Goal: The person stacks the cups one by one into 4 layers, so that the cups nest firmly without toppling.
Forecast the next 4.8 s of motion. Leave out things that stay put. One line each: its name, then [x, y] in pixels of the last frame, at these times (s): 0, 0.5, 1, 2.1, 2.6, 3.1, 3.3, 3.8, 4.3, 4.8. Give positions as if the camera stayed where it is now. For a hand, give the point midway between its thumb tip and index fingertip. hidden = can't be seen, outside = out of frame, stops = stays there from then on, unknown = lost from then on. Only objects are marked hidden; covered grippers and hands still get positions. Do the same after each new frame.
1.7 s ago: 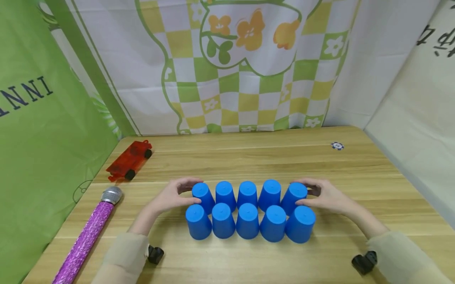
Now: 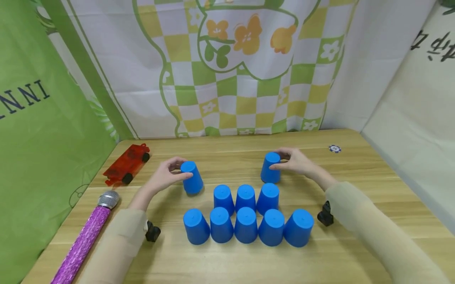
blue plastic cup: [271, 168] [262, 168] [261, 169] stops
blue plastic cup: [192, 178] [200, 172] [209, 168] [234, 167] [237, 167] stops
left hand: [195, 168] [203, 163] [212, 159] [239, 159] [242, 160] [242, 161] [242, 161] [230, 153] [209, 154] [213, 179]
right hand: [273, 160] [264, 160] [263, 161] [260, 162] [272, 163] [277, 183] [275, 186] [276, 189] [273, 192] [270, 192]

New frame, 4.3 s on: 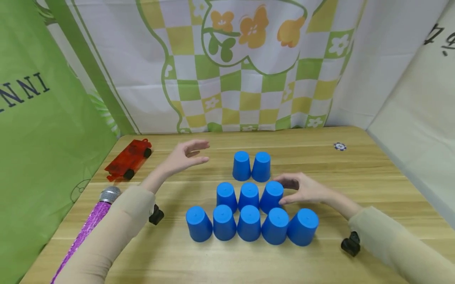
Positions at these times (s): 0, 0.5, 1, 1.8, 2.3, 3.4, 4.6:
blue plastic cup: [272, 196] [271, 196] [273, 194] [300, 173] [292, 167] [282, 168] [282, 168]
blue plastic cup: [227, 196] [227, 196] [226, 196] [226, 196] [220, 193] [199, 168] [209, 160]
left hand: [213, 151] [216, 177] [227, 188] [230, 191] [223, 185] [201, 159] [212, 152]
right hand: [278, 191] [274, 191] [277, 187] [304, 164] [296, 158] [285, 161] [305, 160]

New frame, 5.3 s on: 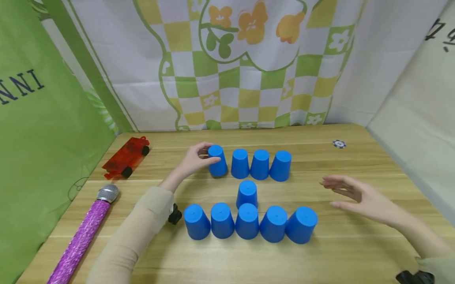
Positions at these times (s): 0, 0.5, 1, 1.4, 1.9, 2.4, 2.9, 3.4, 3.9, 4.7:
blue plastic cup: [301, 225] [301, 225] [301, 225] [301, 225] [302, 226] [301, 225] [301, 225] [303, 218] [303, 209] [290, 156]
blue plastic cup: [197, 222] [197, 222] [197, 222] [197, 222] [197, 222] [197, 222] [197, 222] [197, 222] [196, 219] [205, 156]
left hand: [221, 153] [224, 154] [226, 156] [226, 156] [219, 155] [194, 155] [186, 183] [200, 211] [201, 208] [211, 146]
right hand: [330, 190] [321, 209] [313, 214] [310, 215] [304, 217] [303, 217] [304, 218] [307, 209] [305, 198] [293, 147]

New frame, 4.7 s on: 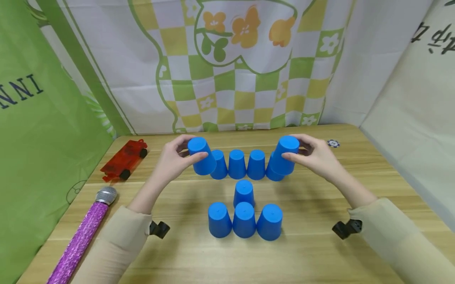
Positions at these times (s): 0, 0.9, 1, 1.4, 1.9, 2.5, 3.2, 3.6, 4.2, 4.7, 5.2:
blue plastic cup: [284, 155] [270, 143] stops
blue plastic cup: [202, 156] [217, 141] [218, 142] [222, 142] [225, 142] stops
left hand: [207, 146] [222, 133] [223, 133] [227, 134] [231, 134] [231, 134] [222, 128] [208, 132] [198, 159] [211, 188] [222, 206]
right hand: [287, 146] [271, 135] [271, 135] [269, 135] [269, 136] [269, 136] [276, 132] [288, 134] [286, 168] [276, 198] [272, 213]

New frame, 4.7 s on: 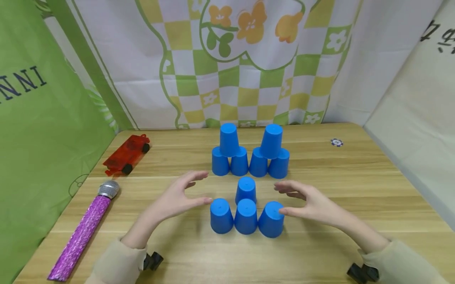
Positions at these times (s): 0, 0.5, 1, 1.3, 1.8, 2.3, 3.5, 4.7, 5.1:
blue plastic cup: [271, 219] [271, 219] [272, 220] [272, 219] [279, 198] [285, 161] [252, 125] [250, 139] [250, 139]
left hand: [214, 185] [224, 203] [229, 207] stops
right hand: [279, 196] [275, 211] [273, 212] [273, 212] [283, 190] [290, 152] [254, 116] [251, 130] [250, 129]

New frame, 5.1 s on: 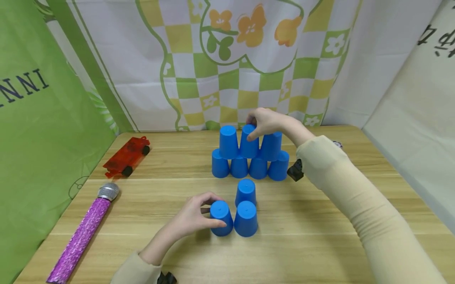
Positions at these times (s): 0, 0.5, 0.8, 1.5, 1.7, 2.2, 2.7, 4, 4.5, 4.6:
right hand: [250, 131] [251, 130] [251, 131] [250, 131] [250, 132] [250, 133] [250, 130] [253, 121] [275, 130] [279, 137]

